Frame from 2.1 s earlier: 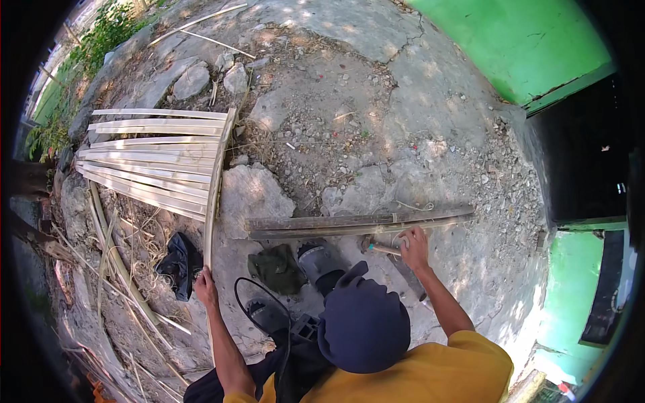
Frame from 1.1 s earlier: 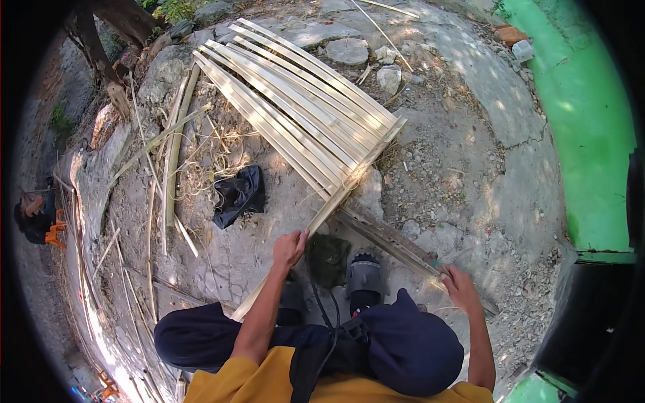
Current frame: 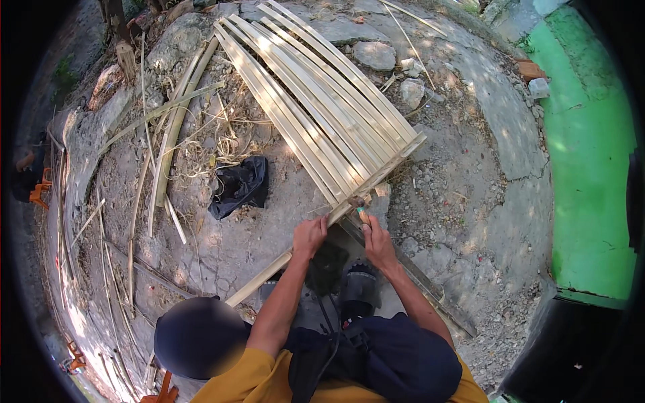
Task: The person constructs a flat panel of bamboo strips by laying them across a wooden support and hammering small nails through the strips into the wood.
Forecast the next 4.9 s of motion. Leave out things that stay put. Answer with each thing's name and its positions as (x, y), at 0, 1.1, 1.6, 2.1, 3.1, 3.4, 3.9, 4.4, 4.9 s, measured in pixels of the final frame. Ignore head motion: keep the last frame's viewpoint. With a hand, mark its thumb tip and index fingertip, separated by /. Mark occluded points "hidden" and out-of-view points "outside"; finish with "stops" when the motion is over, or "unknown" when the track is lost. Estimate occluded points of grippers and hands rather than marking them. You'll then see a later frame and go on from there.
hammer with teal grip: (366, 220) (372, 224) (374, 225) (374, 218) (374, 213) (362, 217) (368, 222) (364, 213) (371, 198)
right hand: (366, 222)/(366, 216) (370, 223)/(374, 217) (373, 221)/(376, 219) (374, 220)/(376, 216) (369, 216)/(373, 216) (358, 222)/(363, 221) (362, 222)/(366, 220) (357, 216)/(363, 215) (366, 198)/(370, 201)

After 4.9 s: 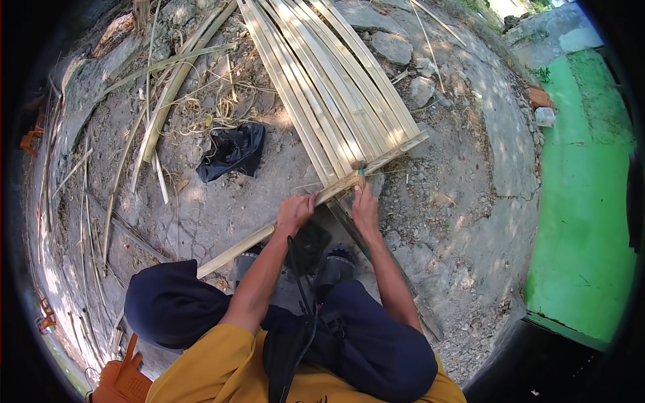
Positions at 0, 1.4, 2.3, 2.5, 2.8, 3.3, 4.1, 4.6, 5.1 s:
hammer with teal grip: (362, 185) (362, 207) (351, 202) (361, 202) (358, 202) (354, 202) (339, 214) (339, 217) (352, 205)
right hand: (356, 184)/(360, 188) (353, 204)/(350, 206) (348, 199)/(356, 195) (351, 200)/(356, 197) (349, 200)/(353, 200) (347, 201)/(352, 201) (340, 213)/(344, 207) (336, 217)/(342, 211) (347, 208)/(352, 205)

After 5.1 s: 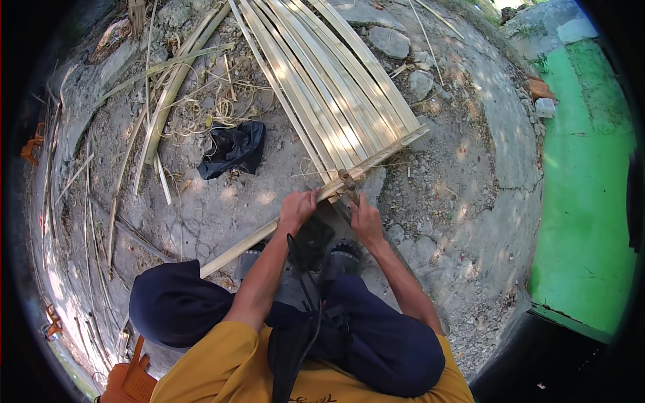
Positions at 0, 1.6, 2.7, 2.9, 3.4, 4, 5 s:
hammer with teal grip: (356, 200) (367, 194) (431, 258) stops
dark brown bamboo strip: (399, 264) (399, 264) (397, 260) (396, 256) (397, 255) (385, 244) (385, 244)
left hand: (317, 187)/(310, 198) (314, 187)/(309, 198) (321, 201)/(306, 194) (321, 204)/(308, 192) (316, 202)/(307, 193) (317, 202)/(306, 195) (278, 98)/(291, 102)
right hand: (351, 203)/(356, 201) (360, 195)/(363, 197) (384, 240)/(392, 233) (378, 245)/(387, 236) (381, 243)/(389, 234) (379, 168)/(385, 159) (383, 92)/(384, 101)

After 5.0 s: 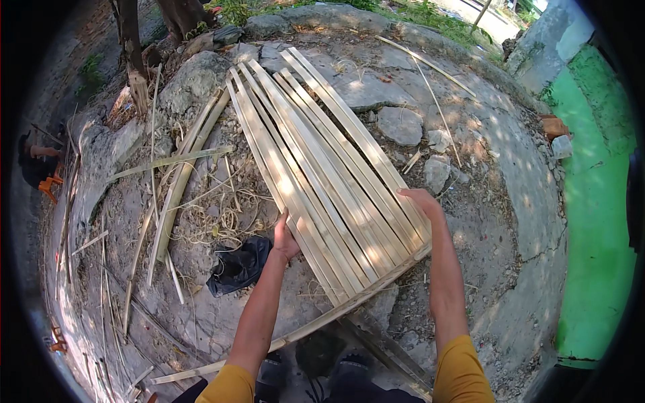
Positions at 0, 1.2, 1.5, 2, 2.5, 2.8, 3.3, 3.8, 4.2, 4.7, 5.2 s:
bamboo slat panel with crosspiece: (328, 181) (334, 184) (339, 193) (339, 208) (342, 211) (343, 211) (325, 188) (261, 123) (246, 118) (225, 119) (238, 96)
left hand: (286, 207)/(302, 205) (279, 207)/(299, 199) (300, 217)/(323, 211) (308, 227)/(332, 221) (303, 263)/(326, 257) (296, 268)/(319, 261) (272, 261)/(295, 248) (234, 234)/(260, 209) (240, 253)/(263, 228) (234, 248)/(256, 223) (297, 220)/(317, 189)
right hand: (398, 188)/(401, 194) (399, 204)/(393, 194) (409, 219)/(400, 197) (413, 248)/(407, 219) (417, 254)/(421, 224) (407, 314)/(429, 283) (398, 296)/(414, 271) (363, 242)/(378, 219) (357, 243)/(371, 221) (340, 230)/(354, 208) (349, 228)/(363, 207)

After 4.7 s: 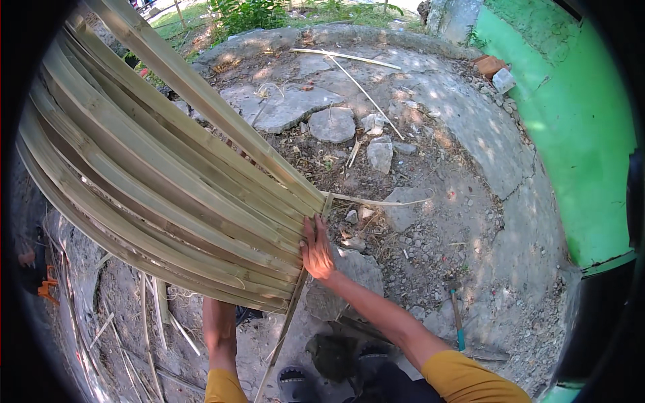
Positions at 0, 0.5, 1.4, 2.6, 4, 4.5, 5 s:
bamboo slat panel with crosspiece: (166, 181) (172, 157) (472, 296) (412, 287) (404, 247) stops
dark brown bamboo strip: hidden hidden hidden hidden (381, 289) (393, 274) (434, 274)
left hand: (209, 286)/(223, 260) (245, 244)/(259, 213) (422, 274)/(422, 228) (278, 319)/(266, 311) (310, 287)/(292, 273) (265, 268)/(262, 265) (157, 238)/(146, 216)
right hand: (304, 241)/(309, 217) (312, 237)/(317, 213) (508, 336)/(497, 311) (457, 337)/(454, 330) (401, 303)/(393, 282) (409, 290)/(406, 272) (432, 284)/(437, 264)

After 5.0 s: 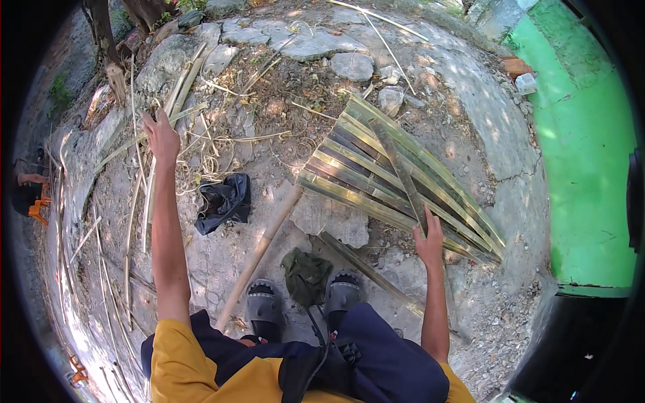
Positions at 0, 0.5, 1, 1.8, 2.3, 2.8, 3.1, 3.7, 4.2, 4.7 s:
dark brown bamboo strip: (419, 212) (375, 242) (384, 232) (371, 227) (382, 232) (379, 234) (378, 235) (385, 236) stops
left hand: (164, 129)/(159, 107) (298, 195)/(287, 193) (301, 204)/(293, 195) (286, 210)/(283, 209) (289, 207)/(284, 192) (300, 201)/(294, 190) (301, 200)/(295, 190) (285, 192)/(282, 183) (214, 202)/(211, 200) (283, 176)/(285, 171)
right hand: (416, 222)/(424, 202) (377, 249)/(380, 225) (386, 245)/(390, 222) (373, 241)/(368, 217) (381, 242)/(376, 220) (385, 245)/(381, 224) (384, 244)/(381, 224) (384, 242)/(386, 221) (377, 252)/(376, 244) (374, 279)/(377, 269)

